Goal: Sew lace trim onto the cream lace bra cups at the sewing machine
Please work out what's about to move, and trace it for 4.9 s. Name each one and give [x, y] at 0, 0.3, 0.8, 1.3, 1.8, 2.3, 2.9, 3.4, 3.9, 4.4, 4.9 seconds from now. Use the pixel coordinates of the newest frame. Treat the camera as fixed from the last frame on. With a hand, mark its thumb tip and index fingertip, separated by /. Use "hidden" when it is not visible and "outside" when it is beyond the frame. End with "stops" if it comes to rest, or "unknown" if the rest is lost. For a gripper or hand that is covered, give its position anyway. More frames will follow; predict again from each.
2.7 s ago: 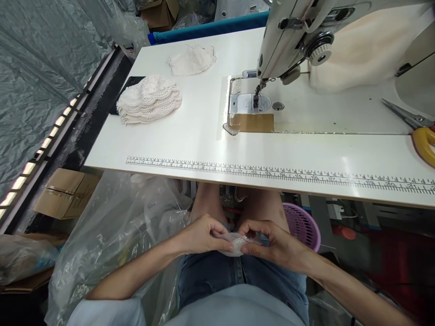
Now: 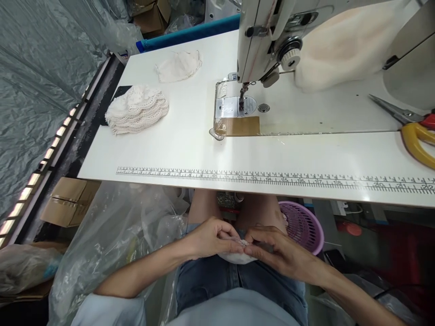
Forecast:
sewn cream lace bra cup: [238, 254] [243, 254] [255, 254] [241, 249] [235, 251] stops
red and yellow scissors: [416, 127] [416, 127] outside [338, 236] [285, 264] [283, 265] [280, 259] stops
left hand: [249, 250]/[242, 250] [257, 251]/[248, 249] [272, 252]/[254, 244] [249, 251]/[247, 243] [237, 255]/[239, 247] [237, 253]/[239, 247] [239, 249]/[240, 244] [239, 249]/[239, 243] [242, 250]/[239, 245] stops
right hand: [245, 250]/[249, 257] [250, 248]/[257, 257] outside [340, 249]/[334, 215] [288, 297]/[273, 247] [289, 277]/[270, 249] [283, 272]/[272, 255] [280, 272]/[272, 255] [280, 269]/[272, 250] [279, 273]/[271, 251] [277, 272]/[272, 257]

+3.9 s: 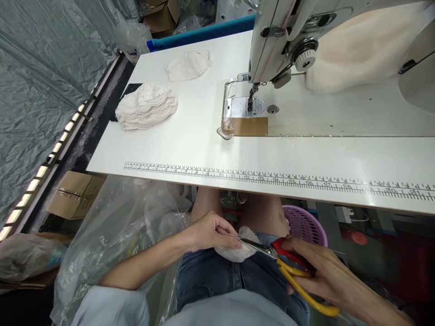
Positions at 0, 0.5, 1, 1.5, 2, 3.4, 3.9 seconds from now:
red and yellow scissors: [283, 259] [282, 257] [283, 259] [299, 257] [272, 247] [284, 249] [296, 273]
left hand: [247, 249]/[243, 244] [248, 246]/[244, 244] [247, 250]/[244, 244] [244, 246]/[244, 237] [245, 256]/[245, 217] [247, 251]/[248, 242] [244, 256]/[244, 247]
right hand: [283, 271]/[276, 252] [283, 275]/[275, 253] [281, 274]/[276, 259] [294, 267]/[286, 246] [256, 265]/[259, 243] [267, 256]/[275, 243] [293, 296]/[281, 260]

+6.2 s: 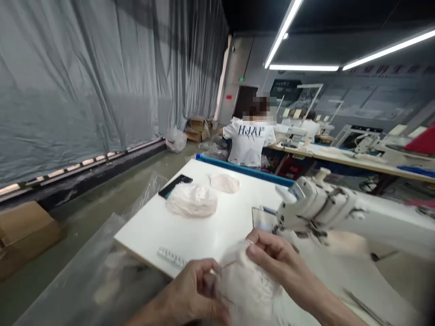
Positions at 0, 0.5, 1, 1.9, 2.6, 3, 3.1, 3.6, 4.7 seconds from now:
sewn cream lace bra cup: [246, 288] [224, 175] [228, 179] stops
cream lace piece: hidden hidden hidden [192, 195] [195, 196] [205, 188] [203, 187] [229, 216] [245, 250]
cream lace piece: hidden hidden hidden hidden [203, 200] [214, 185] [232, 183] [398, 265] [327, 289]
left hand: [232, 315]/[225, 283] [220, 172]/[218, 164] [218, 173]/[218, 168] [210, 197]/[210, 198] [211, 189]/[206, 198] [206, 177]/[202, 183] [196, 172]/[201, 176] [240, 220]/[238, 228] [273, 308]/[288, 284]
right hand: [246, 245]/[252, 260] [237, 167]/[236, 168] [240, 174]/[243, 174] [218, 196]/[216, 197] [217, 199]/[213, 200] [229, 183]/[222, 186] [256, 191]/[248, 189] [426, 312]/[393, 300] [307, 309]/[288, 279]

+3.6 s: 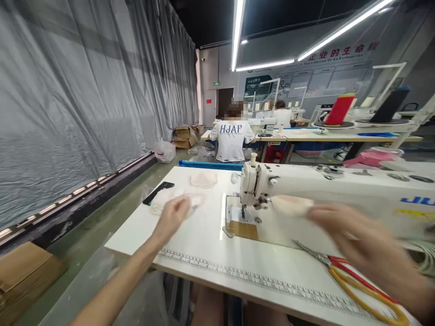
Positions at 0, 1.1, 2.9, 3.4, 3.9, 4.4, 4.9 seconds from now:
cream lace piece: [189, 203] [214, 230] [221, 232] stops
cream lace piece: [292, 206] [276, 243] [278, 251] stops
sheer mesh lining piece: hidden hidden [292, 213] [315, 227] outside outside outside
left hand: [193, 203]/[194, 209] [234, 265]/[246, 245] [281, 218]/[293, 210] [298, 214]/[295, 211] [385, 264]/[429, 305] outside [262, 310]/[268, 315]
right hand: [299, 229]/[285, 227] [263, 261]/[248, 243] [293, 207]/[293, 201] [354, 224]/[331, 215] outside outside/[313, 289] [289, 306]/outside

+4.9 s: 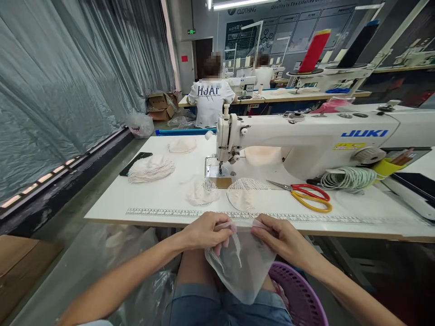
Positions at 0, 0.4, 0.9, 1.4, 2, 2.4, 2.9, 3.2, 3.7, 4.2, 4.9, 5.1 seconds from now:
sheer mesh lining piece: [241, 261] [252, 280] [208, 247] [195, 235] [197, 196] [201, 189] [196, 186] stops
sheer mesh lining piece: hidden hidden hidden hidden hidden hidden hidden [269, 162] [318, 201] [271, 250] [250, 264] [246, 255]
left hand: [232, 233]/[236, 235] [234, 238]/[236, 248] [224, 228]/[218, 238] [202, 197]/[200, 207] [195, 177]/[196, 180] [192, 176]/[200, 171] [243, 181]/[254, 180] [262, 163]/[266, 160] [289, 162]/[295, 170] [278, 236]/[280, 245] [241, 239]/[247, 243] [246, 243]/[246, 249]
right hand: [251, 226]/[263, 239] [274, 246]/[266, 252] [226, 228]/[228, 232] [215, 204]/[223, 218] [281, 183]/[283, 184] [297, 181]/[300, 182] [263, 159]/[264, 156] [273, 157]/[271, 159] [359, 214]/[331, 204] [294, 255]/[298, 211] [255, 228]/[262, 242] [259, 239]/[268, 247]

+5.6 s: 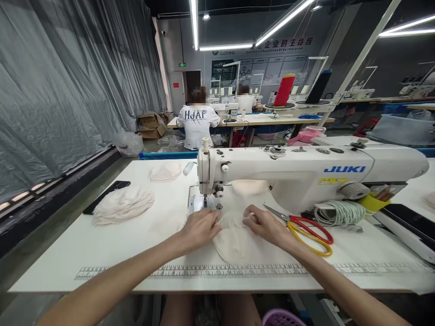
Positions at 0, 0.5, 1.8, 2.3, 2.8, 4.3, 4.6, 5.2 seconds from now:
cream lace piece: [188, 225] [193, 234] [197, 236] [201, 233] [201, 227] [208, 212] stops
cream lace piece: [235, 240] [249, 209] [254, 207] stops
sheer mesh lining piece: [181, 226] [188, 237] [196, 244] [200, 242] [201, 237] [207, 222] stops
sheer mesh lining piece: [236, 237] [254, 206] [263, 211] stops
left hand: [222, 225]/[222, 219] [177, 244]/[179, 238] [202, 221]/[198, 218] [201, 212]/[199, 216] [197, 207]/[199, 207] [203, 213]/[203, 220] [208, 218]/[204, 221] [207, 228]/[209, 229]
right hand: [245, 218]/[247, 220] [259, 205]/[259, 206] [207, 211]/[208, 214] [213, 213]/[208, 209] [206, 226]/[206, 218] [208, 219]/[211, 219] [217, 213]/[213, 219] [218, 226]/[215, 236]

